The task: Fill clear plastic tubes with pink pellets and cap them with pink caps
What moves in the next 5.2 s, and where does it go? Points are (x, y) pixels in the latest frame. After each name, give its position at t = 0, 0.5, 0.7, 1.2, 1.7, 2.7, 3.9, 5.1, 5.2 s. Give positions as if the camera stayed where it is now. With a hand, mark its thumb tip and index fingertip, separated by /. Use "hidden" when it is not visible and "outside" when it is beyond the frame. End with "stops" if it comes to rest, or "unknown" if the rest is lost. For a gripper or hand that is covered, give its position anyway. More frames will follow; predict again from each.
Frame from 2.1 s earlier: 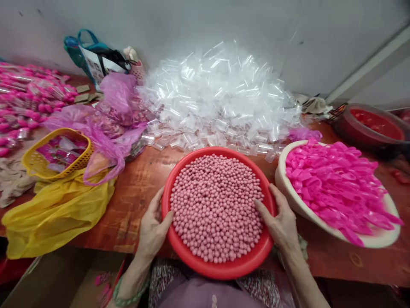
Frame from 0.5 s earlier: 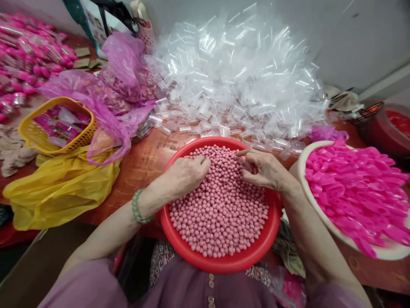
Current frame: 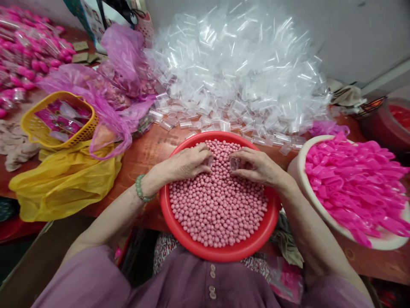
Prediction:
clear plastic tube: (209, 161) (211, 163) (212, 164) (214, 166) (206, 166) hidden (214, 171) (202, 170) (200, 170)
clear plastic tube: (234, 163) (233, 167) (232, 169) (230, 173) (240, 177) (240, 177) (240, 177) hidden hidden
pink plastic cap: hidden hidden hidden hidden hidden (351, 177) hidden (212, 173) (210, 172)
left hand: (210, 168)/(211, 163) (207, 168)/(207, 173) (207, 172)/(209, 178) (215, 176)/(221, 164) (211, 174)/(213, 165) (200, 169)/(201, 175) (217, 189)/(218, 175) (218, 177)/(215, 169) (216, 176)/(215, 169)
right hand: (233, 171)/(228, 159) (245, 173)/(240, 180) (238, 179)/(232, 181) (234, 183)/(229, 177) (275, 180)/(271, 166) (331, 175)/(346, 170) unknown

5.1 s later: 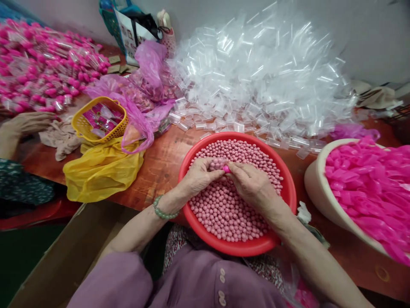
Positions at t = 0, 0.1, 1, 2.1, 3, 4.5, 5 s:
pink plastic cap: (227, 169) (225, 168) (240, 171) (243, 157) (235, 155) (225, 156) (223, 155)
left hand: (234, 171)/(230, 165) (232, 170)/(230, 165) (222, 174)/(227, 150) (230, 174)/(236, 166) (229, 180)/(232, 175) (225, 172)/(230, 168) (228, 173)/(227, 175)
right hand: (229, 173)/(221, 168) (228, 171)/(221, 167) (239, 163)/(234, 168) (238, 156)/(237, 148) (229, 156)/(233, 146) (220, 159)/(218, 150) (234, 160)/(230, 156)

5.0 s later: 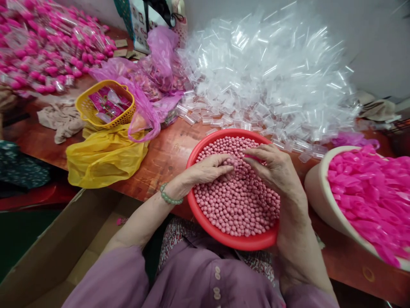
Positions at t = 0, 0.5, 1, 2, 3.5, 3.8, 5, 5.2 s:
left hand: (236, 168)/(236, 170) (241, 170)/(239, 165) (237, 162)/(234, 165) (240, 158)/(237, 160) stops
right hand: (243, 157)/(240, 152) (232, 148)/(232, 142) (218, 169)/(228, 139) (234, 151)/(231, 142) (221, 170)/(227, 146) (220, 168)/(229, 141) (221, 174)/(233, 149) (222, 171)/(237, 146)

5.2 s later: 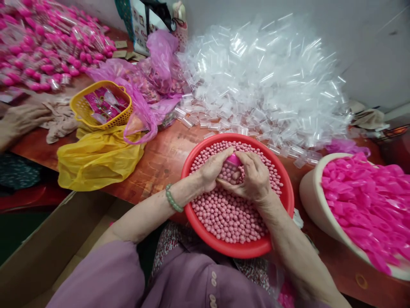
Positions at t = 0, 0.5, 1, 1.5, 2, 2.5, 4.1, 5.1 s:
clear plastic tube: (231, 172) (238, 164) (232, 166) (233, 163) (232, 165) (236, 164) hidden hidden
pink plastic cap: (233, 160) (241, 156) (236, 158) (238, 156) (237, 158) (237, 154) hidden hidden
clear plastic tube: hidden hidden hidden hidden hidden hidden (257, 129) (255, 154)
left hand: (233, 149)/(236, 162) (249, 163)/(248, 156) (245, 168)/(242, 166) (250, 167)/(245, 166) (249, 168)/(246, 164) (254, 160)/(245, 159) (136, 187)/(140, 185) (206, 131)/(204, 133)
right hand: (218, 176)/(233, 152) (239, 176)/(239, 149) (239, 162)/(236, 153) (240, 158)/(238, 151) (239, 160)/(236, 155) (224, 174)/(236, 146) (254, 130)/(252, 132) (255, 159)/(249, 156)

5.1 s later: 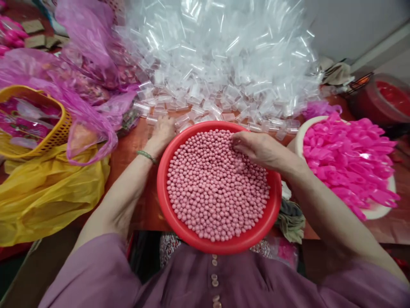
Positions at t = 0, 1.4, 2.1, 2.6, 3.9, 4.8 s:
clear plastic tube: (240, 167) hidden hidden (231, 176) (218, 169) (210, 178)
clear plastic tube: (235, 141) (238, 163) (239, 165) (250, 154) stops
clear plastic tube: (168, 120) (218, 161) (216, 164) (216, 158) (203, 166) (195, 162)
left hand: (179, 124)/(178, 127) (232, 183)/(232, 157) (227, 179)/(225, 166) (227, 182)/(226, 154) (225, 187)/(223, 177) (223, 188)/(217, 173)
right hand: (236, 146)/(230, 144) (233, 175)/(231, 161) (235, 177)/(232, 158) (233, 181)/(232, 185) (228, 174)/(213, 176) (317, 154)/(318, 147)

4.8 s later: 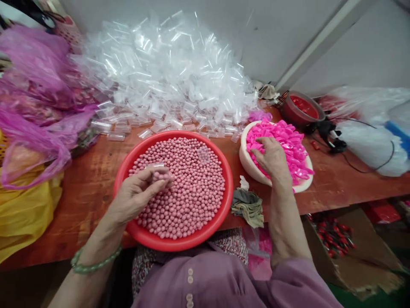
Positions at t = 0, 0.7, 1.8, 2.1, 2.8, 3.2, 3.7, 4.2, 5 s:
clear plastic tube: (164, 178) (185, 178) (178, 178) (175, 179) (173, 182) (173, 186) (127, 244) hidden hidden
clear plastic tube: (156, 167) (156, 167) (156, 167) (156, 167) (156, 167) (156, 167) (156, 167) (159, 170) (174, 172)
pink plastic cap: (259, 145) (227, 156) (190, 158) (178, 167) (171, 170) (172, 172) (132, 231) hidden hidden
left hand: (170, 182)/(168, 172) (196, 177)/(192, 173) (193, 184)/(191, 172) (193, 182)/(183, 185) (181, 180)/(184, 181) (170, 158)/(180, 177) (127, 225)/(143, 225) (50, 245)/(59, 234) (165, 182)/(163, 165)
right hand: (253, 148)/(253, 143) (231, 153)/(233, 147) (189, 157)/(191, 149) (174, 169)/(176, 161) (167, 193)/(168, 166) (167, 192)/(164, 166) (155, 224)/(139, 204) (162, 173)/(162, 170) (177, 180)/(174, 176)

